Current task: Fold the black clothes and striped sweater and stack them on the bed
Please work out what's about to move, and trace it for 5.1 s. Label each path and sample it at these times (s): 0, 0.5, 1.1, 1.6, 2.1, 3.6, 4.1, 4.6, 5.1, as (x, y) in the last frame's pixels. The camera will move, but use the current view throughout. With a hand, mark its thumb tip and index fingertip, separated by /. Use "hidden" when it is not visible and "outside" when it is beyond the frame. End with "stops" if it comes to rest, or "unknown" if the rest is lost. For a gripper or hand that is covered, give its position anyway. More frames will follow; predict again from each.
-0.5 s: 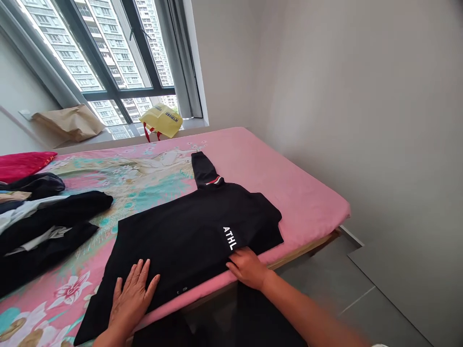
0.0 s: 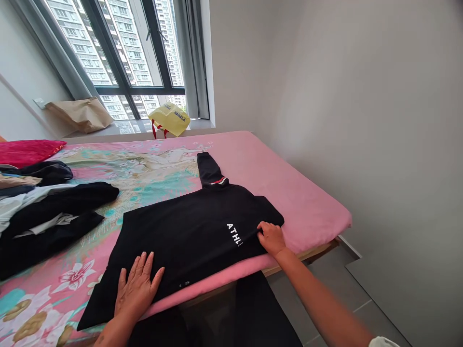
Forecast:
left hand: (159, 273)/(150, 255) (133, 277)/(129, 264) (116, 274)/(114, 265) (109, 279)/(110, 266) (106, 279)/(110, 269) (218, 238)/(214, 224) (213, 239)/(212, 226) (166, 282)/(164, 258) (138, 290)/(132, 270)
right hand: (260, 234)/(257, 231) (270, 236)/(264, 231) (233, 235)/(233, 229) (221, 242)/(219, 231) (218, 248)/(216, 235) (267, 231)/(263, 224) (251, 232)/(246, 228) (220, 251)/(217, 234) (215, 254)/(215, 237)

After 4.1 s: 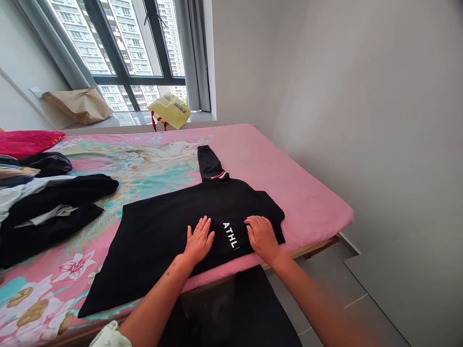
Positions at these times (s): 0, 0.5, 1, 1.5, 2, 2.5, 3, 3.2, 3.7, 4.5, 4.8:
left hand: (212, 233)/(211, 220) (164, 273)/(163, 250) (137, 281)/(131, 261) (139, 288)/(140, 260) (111, 296)/(127, 282) (116, 302)/(129, 285) (140, 278)/(133, 259) (142, 277)/(134, 258) (143, 285)/(139, 262) (157, 268)/(155, 248) unknown
right hand: (250, 227)/(245, 223) (218, 245)/(216, 228) (214, 248)/(214, 230) (215, 248)/(214, 229) (231, 254)/(224, 250) (213, 263)/(208, 254) (201, 249)/(203, 231) (199, 249)/(202, 230) (209, 245)/(213, 227) (176, 256)/(178, 235) (212, 234)/(216, 218)

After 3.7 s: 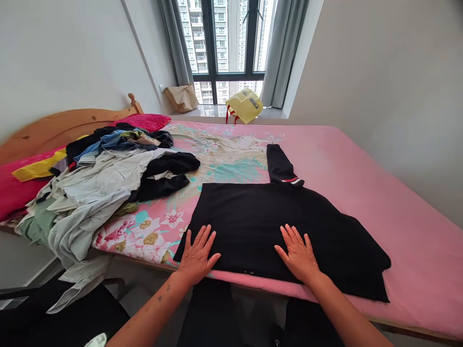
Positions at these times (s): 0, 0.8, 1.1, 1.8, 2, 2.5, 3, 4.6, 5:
black sweatshirt with white lettering: (268, 230) (268, 230) (268, 230) (268, 230) (268, 230) (268, 230) (268, 230) (257, 209) (262, 204)
left hand: (217, 252)/(216, 232) (230, 244)/(229, 225) unknown
right hand: (277, 245)/(282, 228) (250, 242)/(251, 222) (283, 236)/(288, 221) (337, 254)/(341, 240) (309, 232)/(304, 218) (315, 217)/(318, 207) (296, 207)/(296, 198) (286, 159)/(289, 161) (289, 152)/(288, 152)

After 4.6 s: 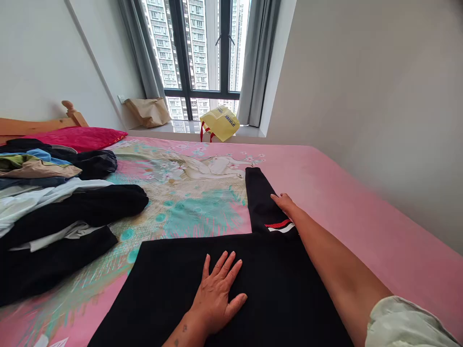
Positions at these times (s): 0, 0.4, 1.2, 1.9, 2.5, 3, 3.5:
black sweatshirt with white lettering: (235, 294) (241, 303) outside outside outside outside outside
left hand: (243, 296)/(244, 261) (244, 294)/(243, 260) (149, 251)/(155, 247) (93, 337)/(120, 327) outside/(119, 326) outside unknown
right hand: (272, 194)/(276, 194) (278, 187)/(276, 187) (321, 211)/(318, 211) outside unknown

